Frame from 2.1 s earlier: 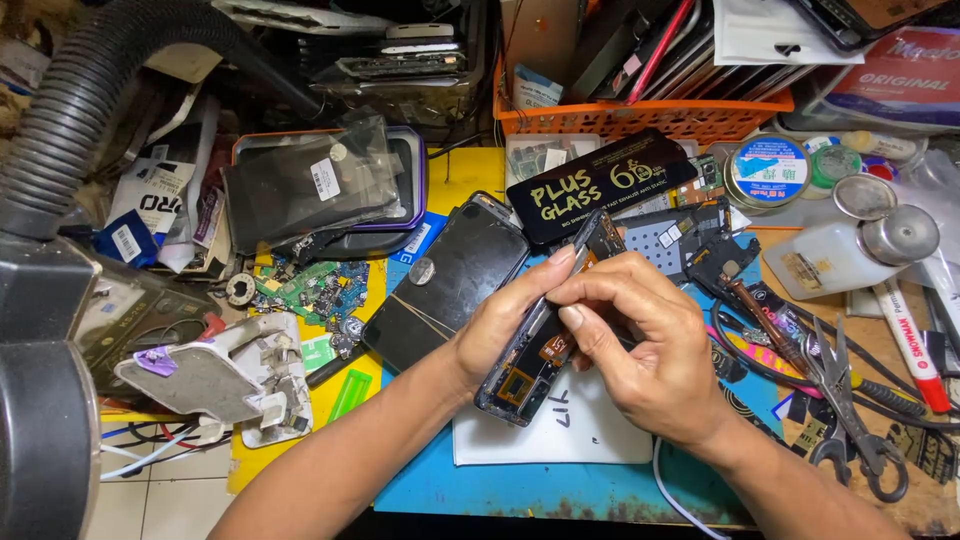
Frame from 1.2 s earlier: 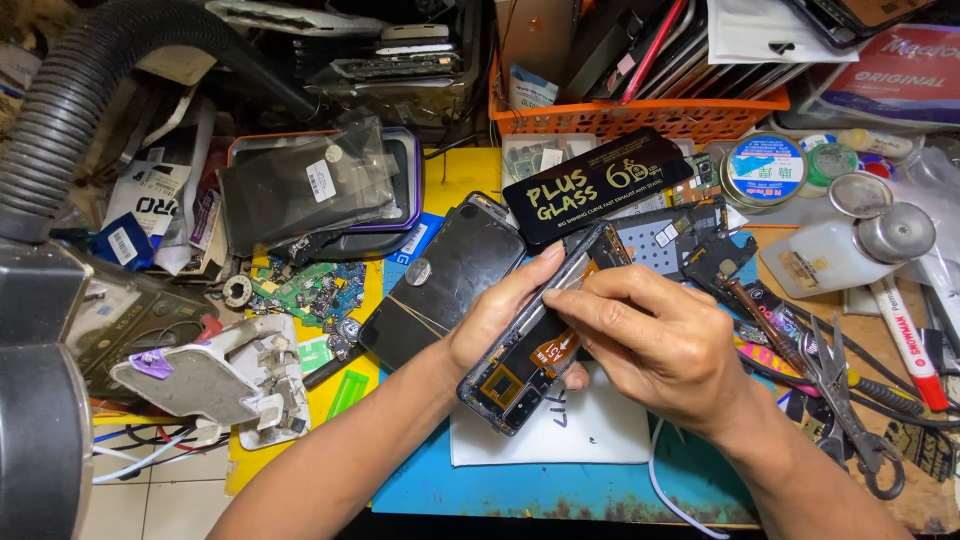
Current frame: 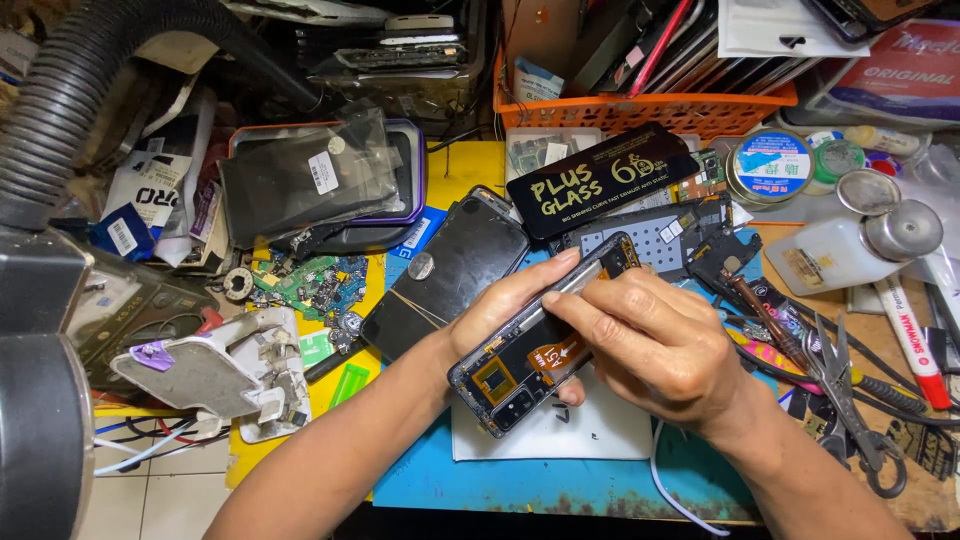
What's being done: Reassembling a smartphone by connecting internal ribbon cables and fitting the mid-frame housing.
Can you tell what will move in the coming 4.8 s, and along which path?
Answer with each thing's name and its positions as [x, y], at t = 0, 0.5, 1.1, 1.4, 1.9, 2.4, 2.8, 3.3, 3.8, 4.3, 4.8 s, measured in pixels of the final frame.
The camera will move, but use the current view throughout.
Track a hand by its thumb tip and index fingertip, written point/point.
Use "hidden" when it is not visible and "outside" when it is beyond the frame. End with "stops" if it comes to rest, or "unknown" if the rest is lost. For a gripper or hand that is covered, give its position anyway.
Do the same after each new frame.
opened smartphone with orange A51 ribbon cable: [543, 336] [542, 333] [541, 332] [542, 334] [540, 334] [542, 335] [542, 337] [542, 340] [544, 350] [544, 351] [539, 356]
left hand: [583, 254]/[621, 297] [578, 252]/[612, 340] [578, 250]/[629, 328] [577, 253]/[619, 327] [577, 252]/[624, 328] [581, 255]/[620, 323] [584, 257]/[614, 330] [585, 261]/[622, 327] [589, 273]/[608, 349] [594, 274]/[622, 341] [589, 279]/[606, 337]
right hand: [588, 337]/[558, 297] [584, 304]/[561, 295] [582, 306]/[568, 282] [582, 311]/[559, 293] [595, 298]/[570, 289] [579, 343]/[560, 300] [585, 321]/[563, 299] [585, 326]/[563, 297] [590, 356]/[568, 315] [579, 357]/[567, 310] [599, 306]/[582, 294]

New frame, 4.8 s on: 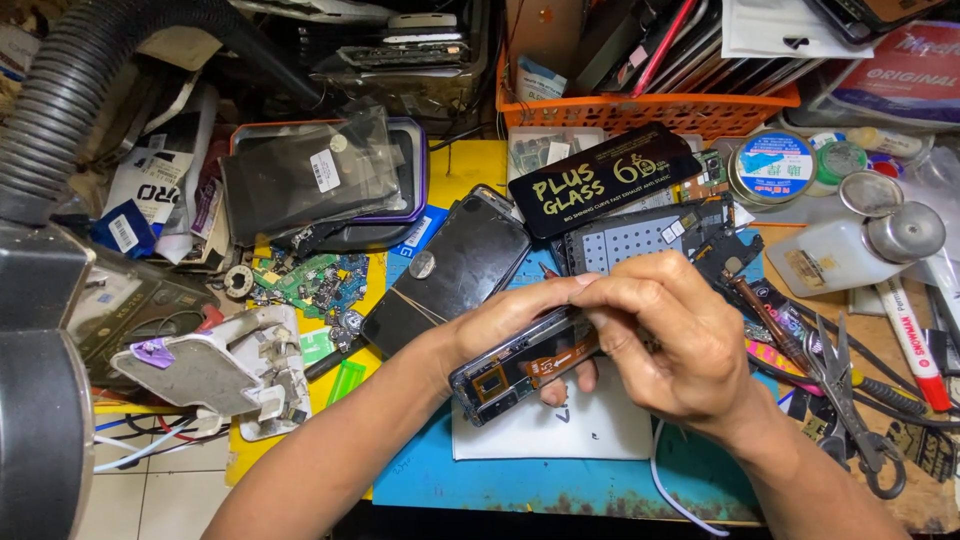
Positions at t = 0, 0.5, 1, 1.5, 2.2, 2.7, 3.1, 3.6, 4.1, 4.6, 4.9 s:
opened smartphone with orange A51 ribbon cable: [540, 354] [541, 329] [543, 330] [546, 348] [504, 245] [493, 221] [487, 225] [488, 240] [484, 238] stops
left hand: [590, 278]/[607, 336] [570, 250]/[639, 285] [570, 266]/[641, 276] [581, 264]/[645, 320] [552, 256]/[576, 191] [548, 234]/[566, 172] [534, 238]/[556, 186] [544, 263]/[576, 219] [543, 257]/[572, 220] stops
right hand: [601, 304]/[584, 292] [656, 257]/[648, 251] [676, 241]/[685, 230] [634, 289]/[613, 260] [648, 246]/[608, 227] [684, 247]/[685, 227] [640, 271]/[636, 251] [620, 284]/[605, 262] [609, 276]/[600, 264] stops

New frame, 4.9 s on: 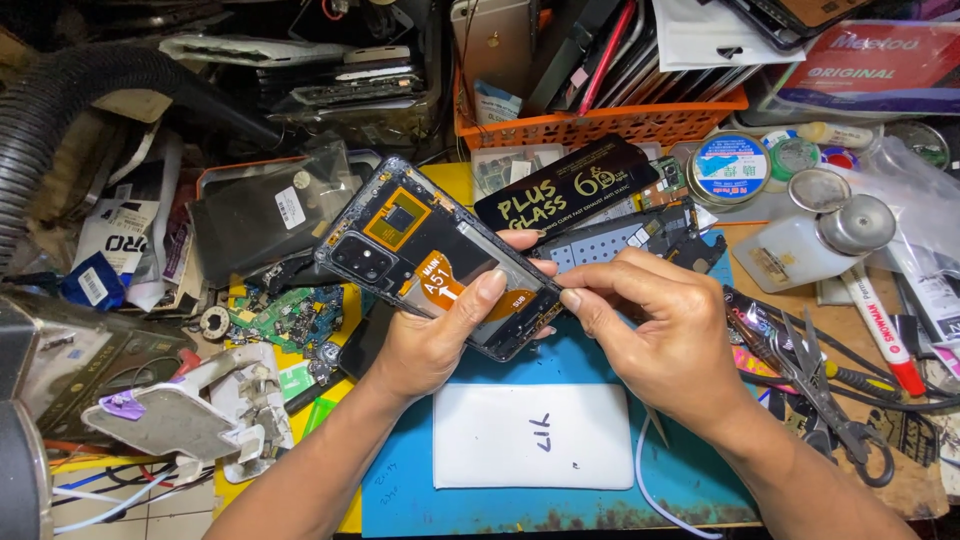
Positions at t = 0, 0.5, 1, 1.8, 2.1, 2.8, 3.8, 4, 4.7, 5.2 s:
left hand: [496, 278]/[529, 238] [492, 271]/[519, 226] [502, 281]/[532, 238] [497, 268]/[520, 225] [487, 267]/[515, 221] [496, 278]/[526, 231] [499, 286]/[536, 243] [499, 283]/[533, 252] [499, 283]/[530, 244] [496, 276]/[521, 231]

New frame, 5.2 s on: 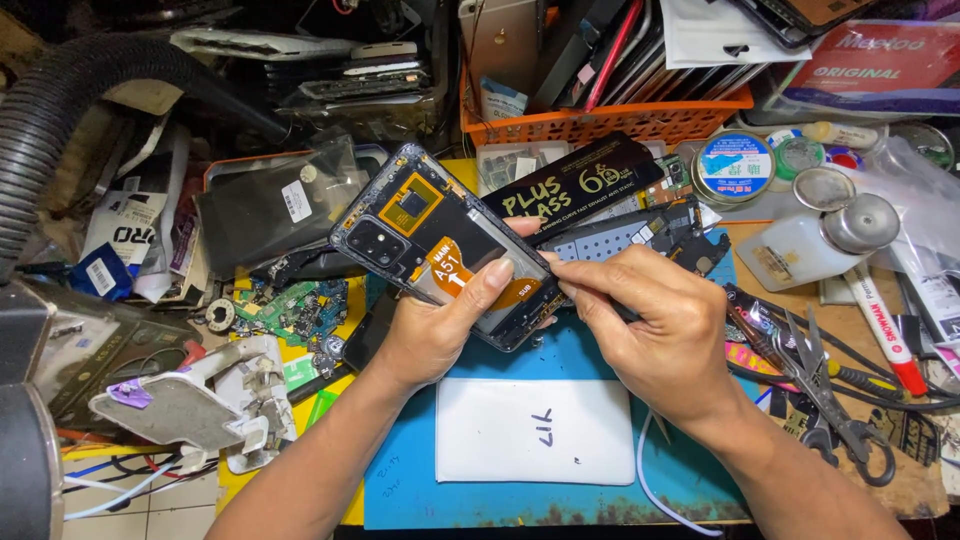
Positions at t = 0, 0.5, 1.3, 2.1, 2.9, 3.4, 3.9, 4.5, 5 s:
left hand: [502, 269]/[527, 226] [499, 265]/[527, 222] [505, 274]/[533, 227] [505, 280]/[539, 234] [505, 280]/[538, 235] [513, 284]/[543, 245] [505, 276]/[535, 231] stops
right hand: [572, 278]/[557, 264] [573, 278]/[562, 266] [575, 278]/[565, 271] [579, 292]/[569, 285] [578, 292]/[575, 281] [568, 290]/[561, 280] [575, 296]/[566, 279] [573, 289]/[561, 268] [570, 286]/[561, 268]

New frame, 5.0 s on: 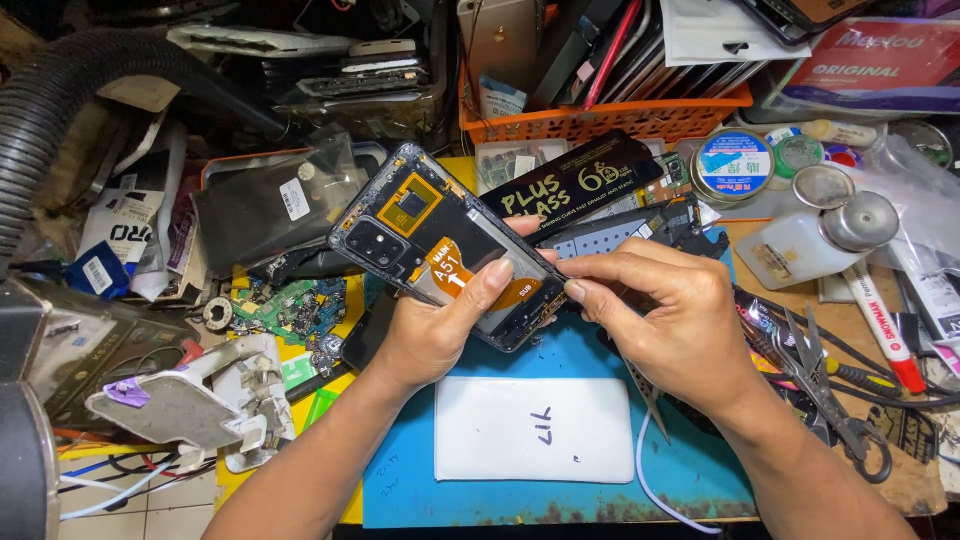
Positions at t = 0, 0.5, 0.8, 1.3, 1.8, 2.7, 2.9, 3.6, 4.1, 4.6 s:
left hand: [503, 271]/[531, 226] [505, 274]/[535, 228] [505, 272]/[535, 230] [508, 274]/[537, 232] [503, 268]/[531, 223] [510, 277]/[542, 235] [510, 276]/[540, 235] [500, 265]/[530, 221] [497, 262]/[525, 220] [483, 254]/[518, 209]
right hand: [570, 284]/[561, 266] [566, 287]/[560, 275] [563, 287]/[561, 275] [563, 282]/[558, 273] [569, 284]/[566, 275] [567, 288]/[566, 280] [564, 288]/[561, 277] [570, 276]/[560, 266] [571, 275]/[566, 268] [593, 260]/[593, 250]

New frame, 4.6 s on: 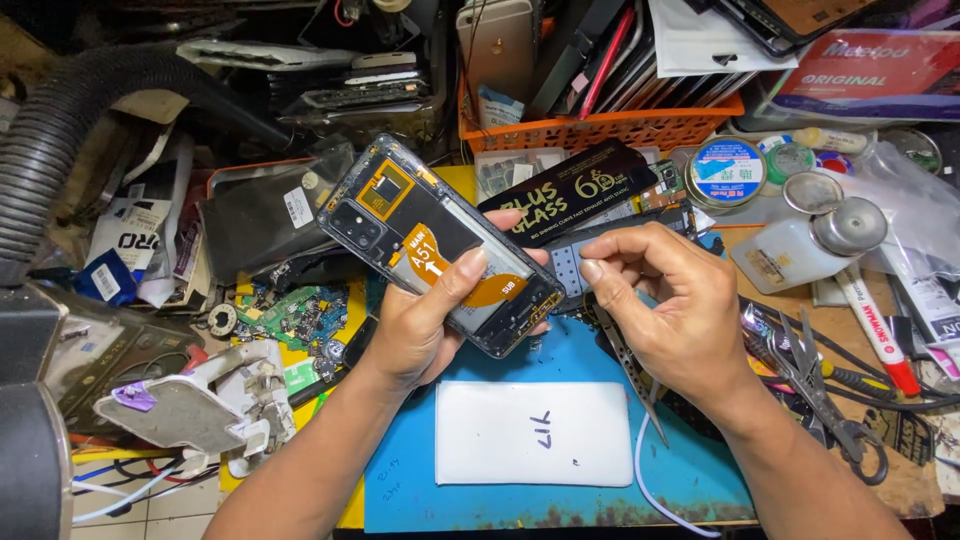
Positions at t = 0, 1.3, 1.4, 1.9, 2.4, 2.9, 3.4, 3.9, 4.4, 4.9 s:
opened smartphone with orange A51 ribbon cable: [439, 247] [445, 267] [462, 278] [543, 388] [511, 370] [508, 368] [504, 376] [501, 371] stops
left hand: [481, 260]/[515, 216] [483, 274]/[505, 210] [514, 309]/[514, 206] [523, 271]/[589, 255] [532, 296]/[572, 249] [542, 296]/[579, 266] [546, 305]/[582, 289] [540, 302]/[577, 280] [539, 299]/[572, 279] [538, 295]/[570, 277]
right hand: [589, 266]/[588, 255] [570, 289]/[570, 294] [591, 274]/[582, 276] [634, 276]/[608, 271] [589, 266]/[572, 252] [565, 294]/[549, 274] [561, 302]/[544, 285] [556, 294]/[540, 281] [557, 293]/[532, 265] [559, 296]/[533, 270]

